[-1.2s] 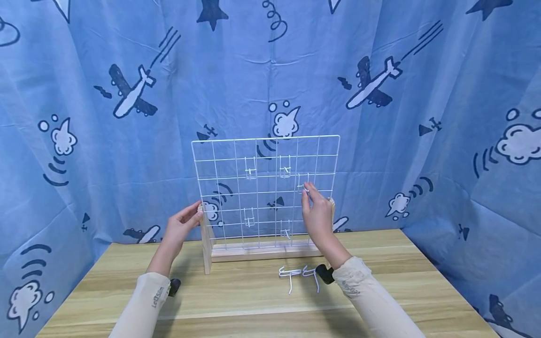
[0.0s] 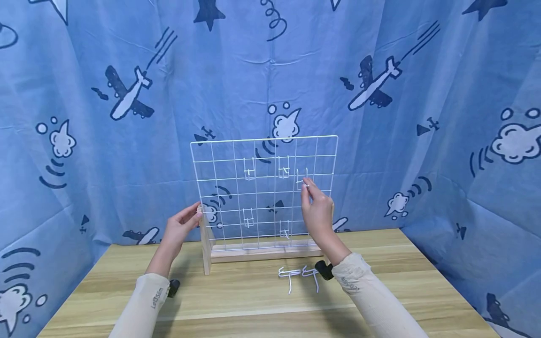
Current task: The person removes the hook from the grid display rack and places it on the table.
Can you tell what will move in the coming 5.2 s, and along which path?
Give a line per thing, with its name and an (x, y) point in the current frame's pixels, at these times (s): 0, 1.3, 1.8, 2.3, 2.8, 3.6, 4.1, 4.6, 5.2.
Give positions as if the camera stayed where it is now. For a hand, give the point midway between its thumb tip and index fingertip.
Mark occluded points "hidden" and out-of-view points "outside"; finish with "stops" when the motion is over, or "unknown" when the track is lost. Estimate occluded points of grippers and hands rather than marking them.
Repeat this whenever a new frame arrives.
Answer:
white metal hook: (303, 180) (299, 188) (291, 195) (283, 204) (277, 216) (271, 227) (267, 235) (265, 244) (264, 252)
right hand: (313, 182) (309, 191) (301, 199) (294, 209) (287, 220) (281, 233) (277, 242) (275, 250) (275, 258)

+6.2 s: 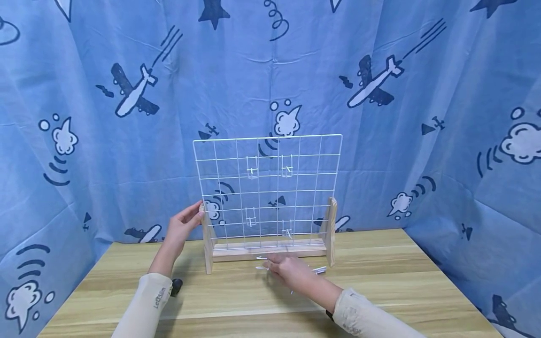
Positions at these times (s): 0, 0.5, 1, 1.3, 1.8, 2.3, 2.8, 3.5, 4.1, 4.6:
white metal hook: (266, 264) (267, 269) (267, 270) (267, 272) (265, 275) stops
right hand: (275, 267) (276, 272) (277, 273) (276, 276) (275, 285) (274, 289) (274, 284) (283, 254) (296, 236) (301, 235)

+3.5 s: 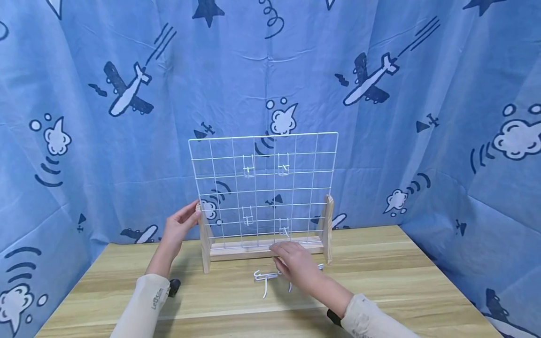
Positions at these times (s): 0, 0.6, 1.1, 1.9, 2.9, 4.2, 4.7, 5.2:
white metal hook: (284, 229) (284, 229) (284, 229) (284, 230) (282, 227) (273, 230) (262, 235) (254, 241)
right hand: (281, 253) (293, 235) (298, 233) (293, 232) (292, 228) (282, 232) (272, 237) (264, 241)

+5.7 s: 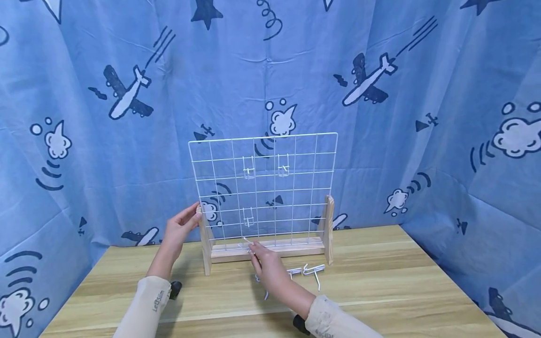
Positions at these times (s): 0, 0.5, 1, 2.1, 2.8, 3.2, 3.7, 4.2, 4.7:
white metal hook: (249, 247) (245, 253) (242, 260) (242, 272) (240, 277) (239, 279) (238, 281) (238, 283) (243, 283)
right hand: (259, 248) (255, 255) (253, 262) (256, 275) (249, 283) (246, 293) (245, 299) (245, 298) (252, 289)

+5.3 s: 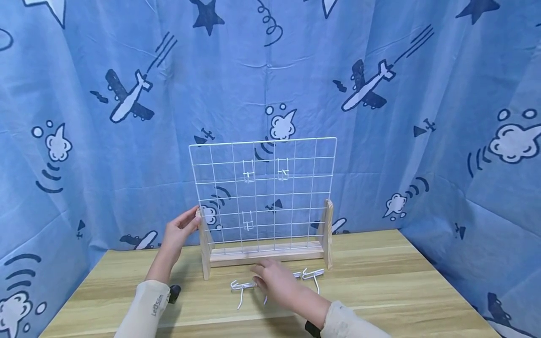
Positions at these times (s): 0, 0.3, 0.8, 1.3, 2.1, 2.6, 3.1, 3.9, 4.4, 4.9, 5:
right hand: (261, 272) (266, 264) (273, 238) (282, 213) (295, 185) (293, 178) (291, 172) (291, 170) stops

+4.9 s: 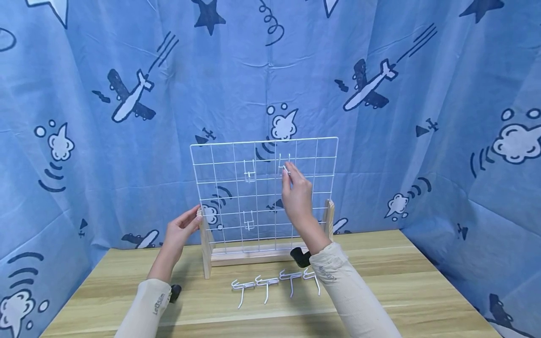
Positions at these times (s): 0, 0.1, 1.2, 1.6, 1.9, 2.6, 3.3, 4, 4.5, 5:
white metal hook: (285, 167) (285, 167) (295, 181) (302, 188) (307, 193) (312, 201) (313, 216) (311, 233) (308, 246) (304, 259)
right hand: (293, 166) (294, 166) (305, 183) (311, 190) (316, 195) (323, 204) (325, 219) (322, 240) (318, 255) (317, 268)

